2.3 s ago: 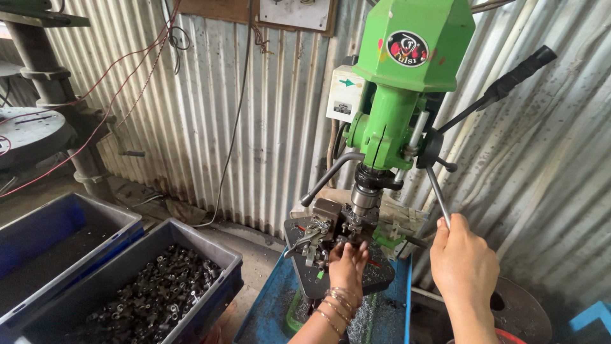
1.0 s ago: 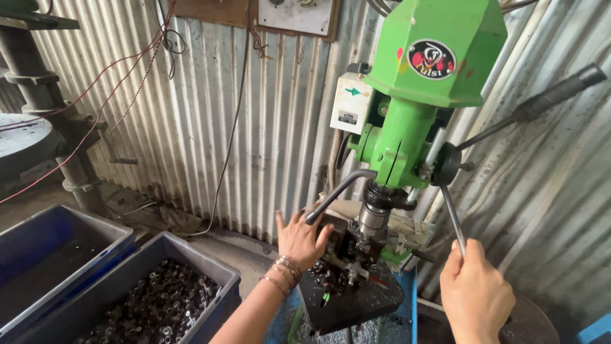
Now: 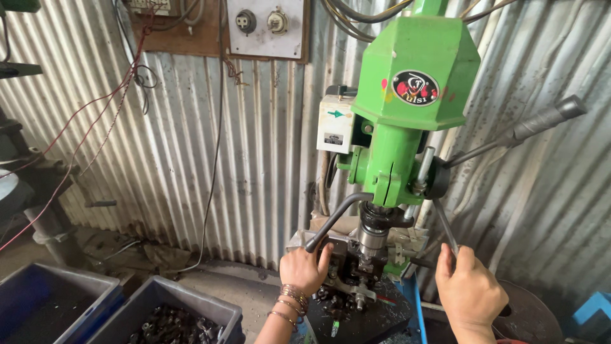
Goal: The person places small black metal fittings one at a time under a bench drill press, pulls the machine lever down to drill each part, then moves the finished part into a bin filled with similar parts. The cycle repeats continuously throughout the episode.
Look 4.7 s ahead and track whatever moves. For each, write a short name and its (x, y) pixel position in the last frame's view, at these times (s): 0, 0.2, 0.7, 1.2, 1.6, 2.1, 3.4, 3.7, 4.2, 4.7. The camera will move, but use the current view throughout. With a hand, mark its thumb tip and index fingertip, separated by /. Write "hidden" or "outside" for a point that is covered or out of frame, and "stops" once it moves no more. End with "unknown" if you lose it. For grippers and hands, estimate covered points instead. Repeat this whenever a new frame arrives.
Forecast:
drill press feed lever: (445, 226) (447, 229) (456, 230) (459, 230) (460, 231) (464, 230) (460, 227) (458, 228) stops
left hand: (330, 245)/(319, 248) (330, 247)/(318, 255) (335, 249)/(323, 257) (335, 249)/(328, 237) (336, 249)/(327, 236) (336, 248)/(327, 235) (335, 247)/(328, 241) (333, 247)/(325, 239) (331, 247)/(324, 240) (331, 246)/(323, 245)
right hand: (446, 246)/(460, 264) (447, 248)/(462, 265) (456, 252)/(472, 273) (462, 256)/(474, 276) (460, 254)/(475, 276) (463, 256)/(476, 272) (461, 251)/(471, 268) (459, 251)/(468, 271) (456, 250)/(466, 270) (454, 247)/(465, 267)

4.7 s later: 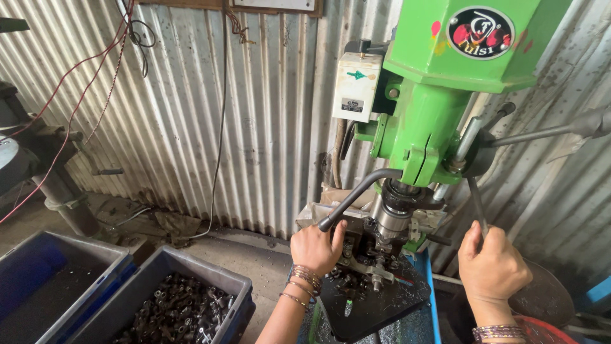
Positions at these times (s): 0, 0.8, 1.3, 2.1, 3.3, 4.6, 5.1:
left hand: (344, 222)/(335, 219) (342, 223)/(327, 223) (374, 262)/(373, 247) outside/(448, 319) (352, 300)/(339, 280) (368, 238)/(369, 235) (323, 217)/(310, 203)
right hand: (476, 225)/(485, 246) (466, 221)/(477, 231) (486, 239)/(497, 241) (474, 235)/(483, 236) (479, 233)/(485, 232) (477, 233)/(483, 232) (473, 235)/(485, 237)

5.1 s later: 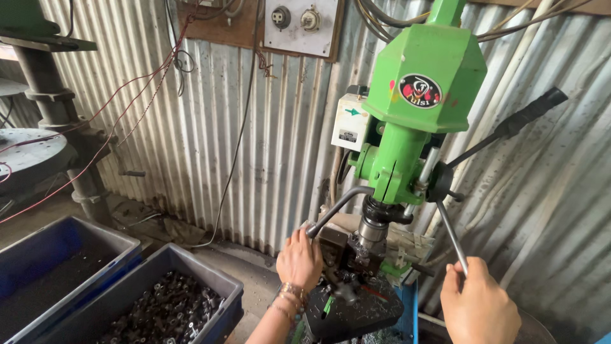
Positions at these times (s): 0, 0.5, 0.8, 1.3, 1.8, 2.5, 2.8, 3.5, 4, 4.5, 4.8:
left hand: (316, 236)/(306, 223) (337, 235)/(331, 234) (332, 236)/(327, 238) (329, 237)/(326, 232) (330, 239)/(327, 232) (331, 238)/(328, 230) (331, 238)/(328, 230) (332, 239)/(328, 230) (327, 241)/(323, 231) stops
right hand: (451, 268)/(462, 271) (444, 265)/(465, 273) (443, 269)/(447, 272) (442, 254)/(468, 228) (446, 257)/(457, 251) (451, 254)/(456, 259) (450, 253)/(457, 259) (453, 253)/(458, 260) (446, 254)/(451, 261) stops

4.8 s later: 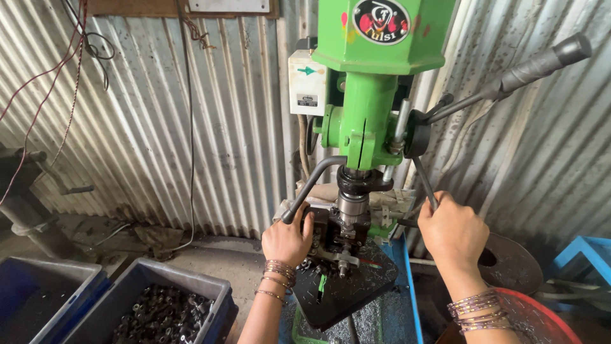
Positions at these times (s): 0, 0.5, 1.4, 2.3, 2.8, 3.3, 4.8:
drill press feed lever: (425, 181) (425, 181) (430, 179) (425, 177) (428, 168) stops
left hand: (311, 214)/(305, 202) (310, 214)/(304, 203) (314, 213)/(308, 201) (313, 212)/(302, 207) (321, 239)/(313, 226) (326, 221)/(352, 227) (355, 274)/(359, 264)
right hand: (429, 201)/(435, 204) (431, 199)/(437, 206) (434, 195)/(440, 202) (426, 189)/(432, 195) (441, 198)/(446, 199) (436, 199)/(436, 199) (434, 198)/(434, 194)

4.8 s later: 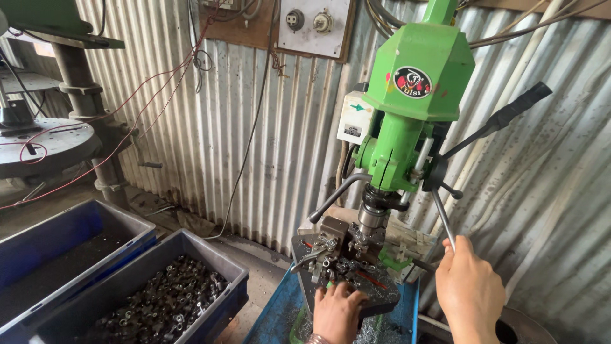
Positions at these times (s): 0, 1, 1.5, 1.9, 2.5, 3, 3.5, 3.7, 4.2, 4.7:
small black metal fitting: hidden (357, 257) (361, 246) (361, 246) (361, 246) (358, 239) stops
left hand: (359, 306)/(365, 298) (351, 261)/(342, 252) (381, 287)/(384, 275) (319, 232)/(309, 222) (330, 229)/(324, 208) (356, 246)/(352, 235) (360, 247)/(354, 237) (361, 246)/(354, 236) (361, 244)/(349, 236) (360, 242)/(345, 234)

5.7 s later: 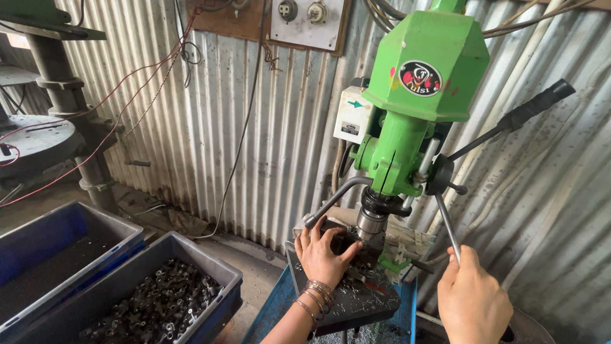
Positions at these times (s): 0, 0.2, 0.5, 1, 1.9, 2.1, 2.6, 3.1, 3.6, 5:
drill press feed lever: (448, 224) (448, 224) (448, 225) (450, 227) (455, 233) (455, 234) (456, 234) (459, 235) stops
left hand: (362, 244)/(341, 233) (349, 235)/(332, 224) (326, 222)/(319, 211) (339, 227)/(333, 220) (337, 235)/(331, 224) stops
right hand: (455, 256)/(458, 253) (454, 257)/(456, 252) (456, 258)/(456, 254) (456, 257)/(460, 259) (460, 261)/(464, 261) (460, 261)/(465, 261) (462, 262)/(467, 262) (464, 262)/(467, 264) (466, 264)/(469, 265) (469, 265)/(465, 269)

